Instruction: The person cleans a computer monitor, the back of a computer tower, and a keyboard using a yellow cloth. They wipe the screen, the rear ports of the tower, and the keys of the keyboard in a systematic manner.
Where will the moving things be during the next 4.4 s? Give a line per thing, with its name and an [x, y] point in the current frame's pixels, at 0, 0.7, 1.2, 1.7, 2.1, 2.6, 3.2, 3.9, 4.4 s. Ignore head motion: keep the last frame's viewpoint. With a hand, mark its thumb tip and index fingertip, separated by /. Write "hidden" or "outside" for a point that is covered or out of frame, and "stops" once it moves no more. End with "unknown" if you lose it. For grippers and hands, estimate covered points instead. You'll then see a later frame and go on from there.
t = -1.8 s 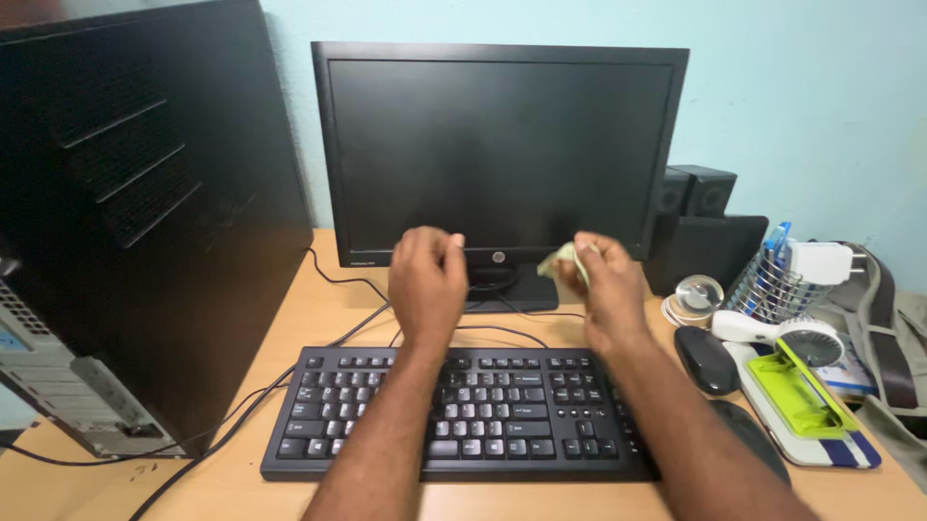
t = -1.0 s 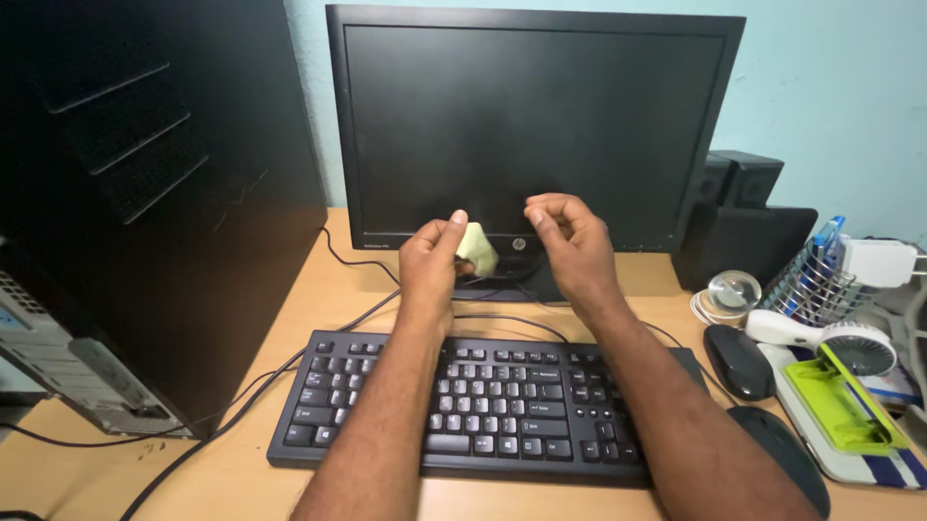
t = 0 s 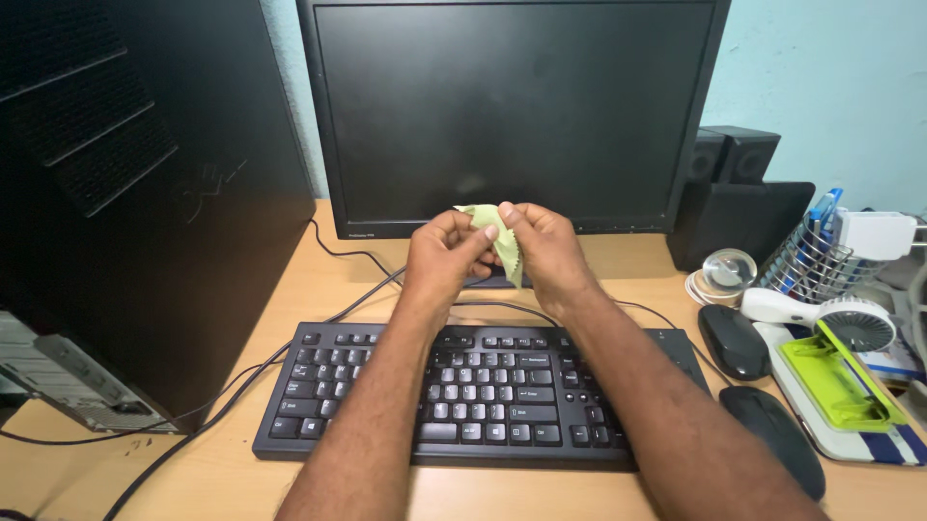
yellow-green cleaning cloth: [498, 237] [486, 214] [496, 208] [488, 182] [480, 198] [555, 90] [384, 207] [511, 207] [699, 111]
left hand: [493, 226]/[490, 230] [498, 231]/[485, 216] [450, 206]/[462, 204] [392, 220]/[409, 218] [396, 224]/[398, 223] [398, 229]/[402, 229] [338, 241]/[381, 210] [393, 226]/[408, 227] [394, 226]/[411, 228]
right hand: [505, 203]/[491, 220] [504, 206]/[494, 219] [546, 188]/[528, 193] [482, 238]/[457, 186] [498, 256]/[480, 194] [519, 175]/[537, 100] [405, 268]/[367, 233] [518, 284]/[495, 228] [623, 155]/[688, 95]

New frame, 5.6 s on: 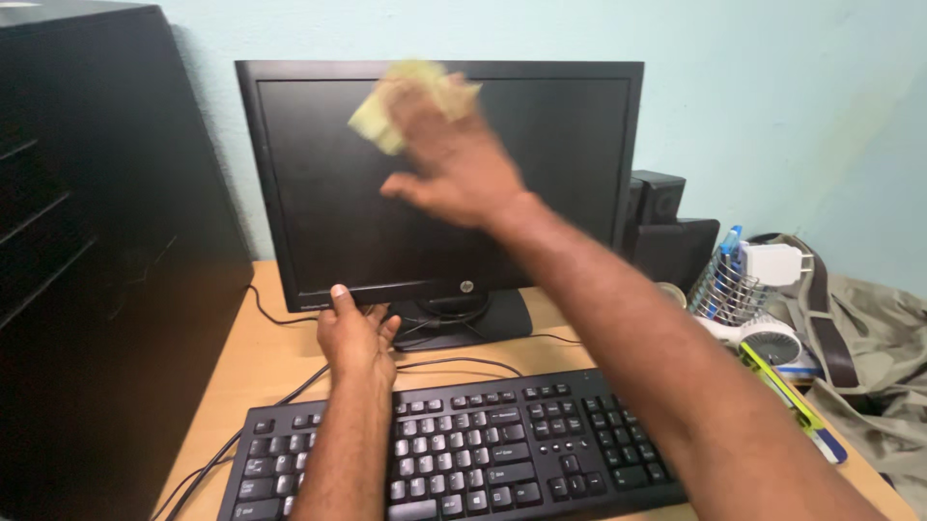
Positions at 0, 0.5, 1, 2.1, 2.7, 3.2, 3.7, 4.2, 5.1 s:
yellow-green cleaning cloth: [408, 104] [524, 73] [313, 172] [608, 71] [585, 262] [541, 253] [493, 162] [468, 177] [310, 244]
left hand: [335, 288]/[353, 290] [459, 289]/[437, 243] [466, 306]/[450, 276] [468, 303]/[455, 276] [459, 309]/[451, 277] [444, 310]/[442, 275] [419, 299]/[412, 282] [407, 288]/[397, 263] [422, 271]/[342, 226]
right hand: [392, 191]/[401, 103] [463, 118]/[507, 49] [327, 250]/[279, 174] [578, 86]/[629, 35] [543, 293]/[590, 244] [531, 284]/[568, 220] [490, 200]/[508, 135] [470, 235]/[472, 174] [343, 274]/[321, 231]

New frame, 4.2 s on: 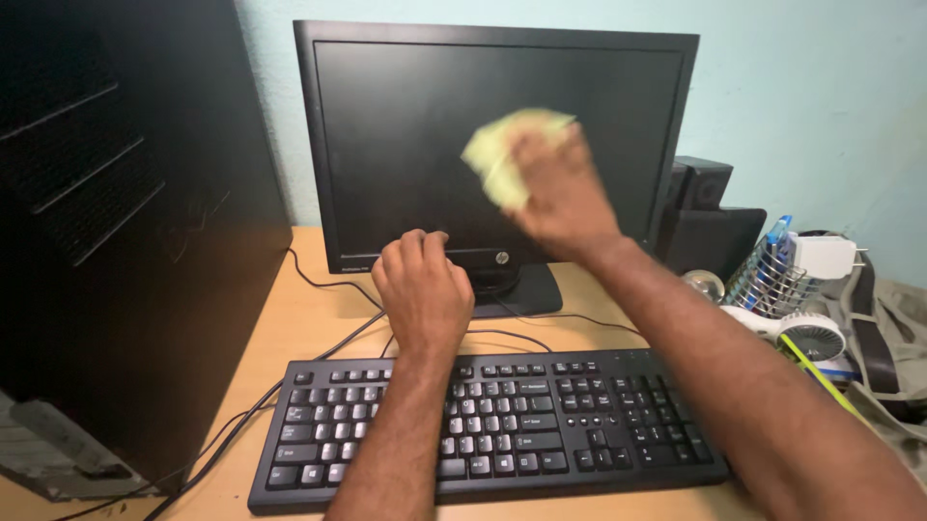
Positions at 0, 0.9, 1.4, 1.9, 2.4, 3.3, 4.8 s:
yellow-green cleaning cloth: [513, 152] [352, 212] [518, 255] [476, 260] [496, 254] [464, 274] [467, 393]
left hand: [447, 259]/[439, 234] [467, 242]/[391, 194] [457, 239]/[440, 231] [462, 247]/[445, 240] [476, 257]/[454, 253] [444, 244]/[445, 249] [489, 430]/[458, 385]
right hand: [510, 211]/[518, 149] [382, 243]/[362, 200] [545, 318]/[518, 256] [474, 322]/[465, 262] [528, 259]/[516, 249] [486, 279]/[480, 268] [483, 324]/[479, 317]

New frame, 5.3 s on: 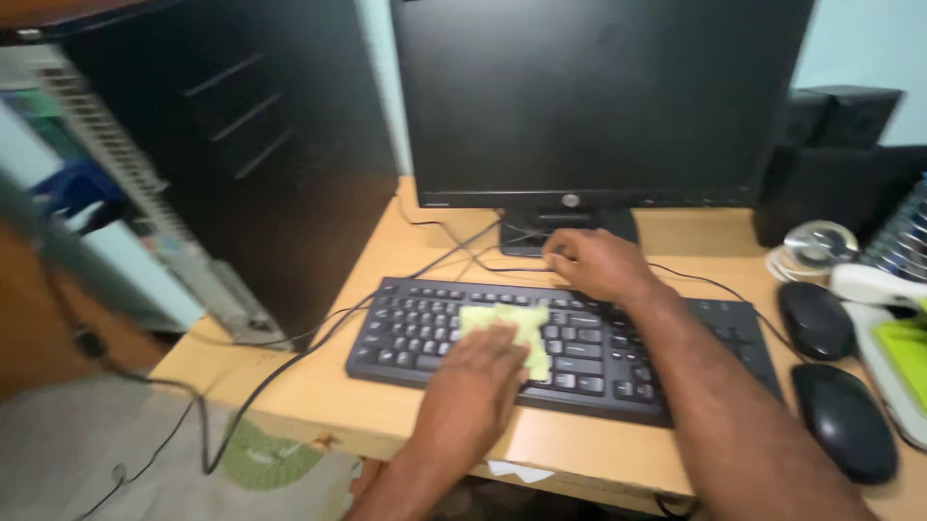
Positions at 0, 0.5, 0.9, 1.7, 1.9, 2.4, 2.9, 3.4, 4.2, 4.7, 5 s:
yellow-green cleaning cloth: [507, 334] [355, 312] [94, 199] [176, 192] [62, 71] [73, 56] [115, 72] [61, 125] [21, 87] [31, 48] [57, 69]
left hand: [525, 373]/[522, 348] [326, 293]/[329, 286] [226, 244]/[130, 211] [132, 298]/[115, 167] outside [18, 6]/outside outside/[60, 13] outside/[50, 3] outside outside outside
right hand: [549, 260]/[553, 251] [557, 259]/[559, 249] [521, 256]/[524, 247] [238, 216]/[219, 181] [96, 98]/[75, 78] [151, 154]/[64, 70] [228, 131]/[94, 61] [172, 215]/[63, 102] [139, 219]/[35, 109] [166, 221]/[73, 106] [153, 201]/[82, 91]

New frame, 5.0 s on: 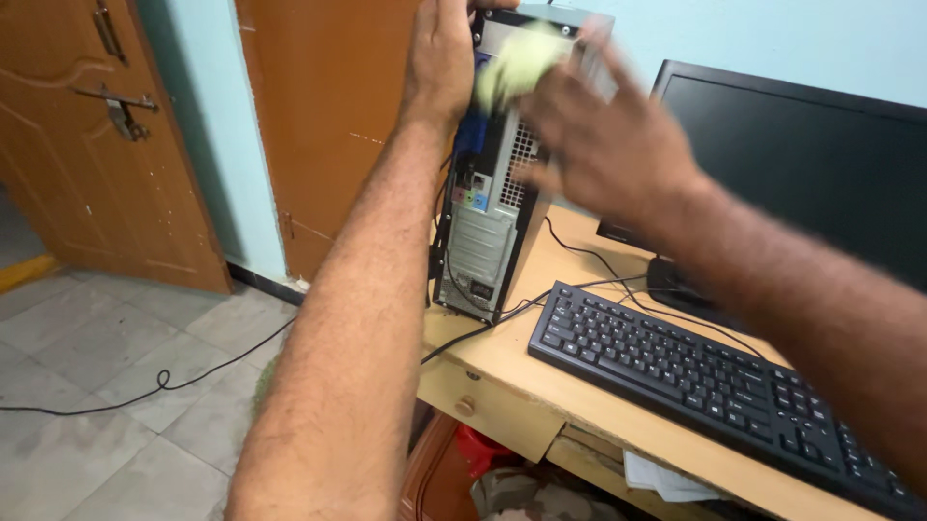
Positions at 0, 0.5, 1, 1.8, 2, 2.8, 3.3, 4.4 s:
yellow-green cleaning cloth: [521, 64] [549, 46] [490, 186] [485, 140] [475, 140] [465, 199] [449, 179] [497, 225]
left hand: outside outside/[510, 6] outside/[505, 2] outside/[487, 7] outside/[490, 5] [515, 276]/[480, 234] [481, 198]/[436, 169] [505, 247]/[501, 225]
right hand: [516, 177]/[515, 83] [532, 195]/[539, 91] [518, 258]/[491, 177] [482, 232]/[468, 139] [490, 244]/[476, 155] [509, 248]/[478, 211] [528, 287]/[519, 253] [530, 358]/[526, 334]

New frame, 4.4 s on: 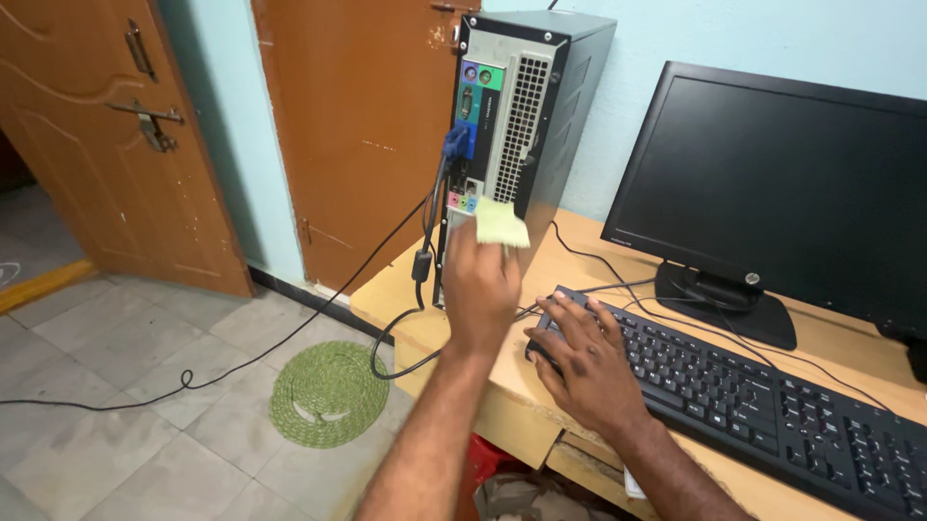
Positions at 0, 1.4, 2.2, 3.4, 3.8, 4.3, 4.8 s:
yellow-green cleaning cloth: [500, 224] [489, 253] [497, 252] [456, 242] [471, 225] [441, 230] [461, 219]
left hand: [508, 246]/[505, 224] [495, 271]/[486, 260] [501, 256]/[489, 249] [446, 247]/[425, 217] [480, 228]/[452, 210] [457, 242]/[446, 232] [466, 238]/[447, 202]
right hand: [536, 356]/[532, 332] [533, 341]/[537, 292] [500, 289]/[529, 243] [503, 295]/[531, 241] stops

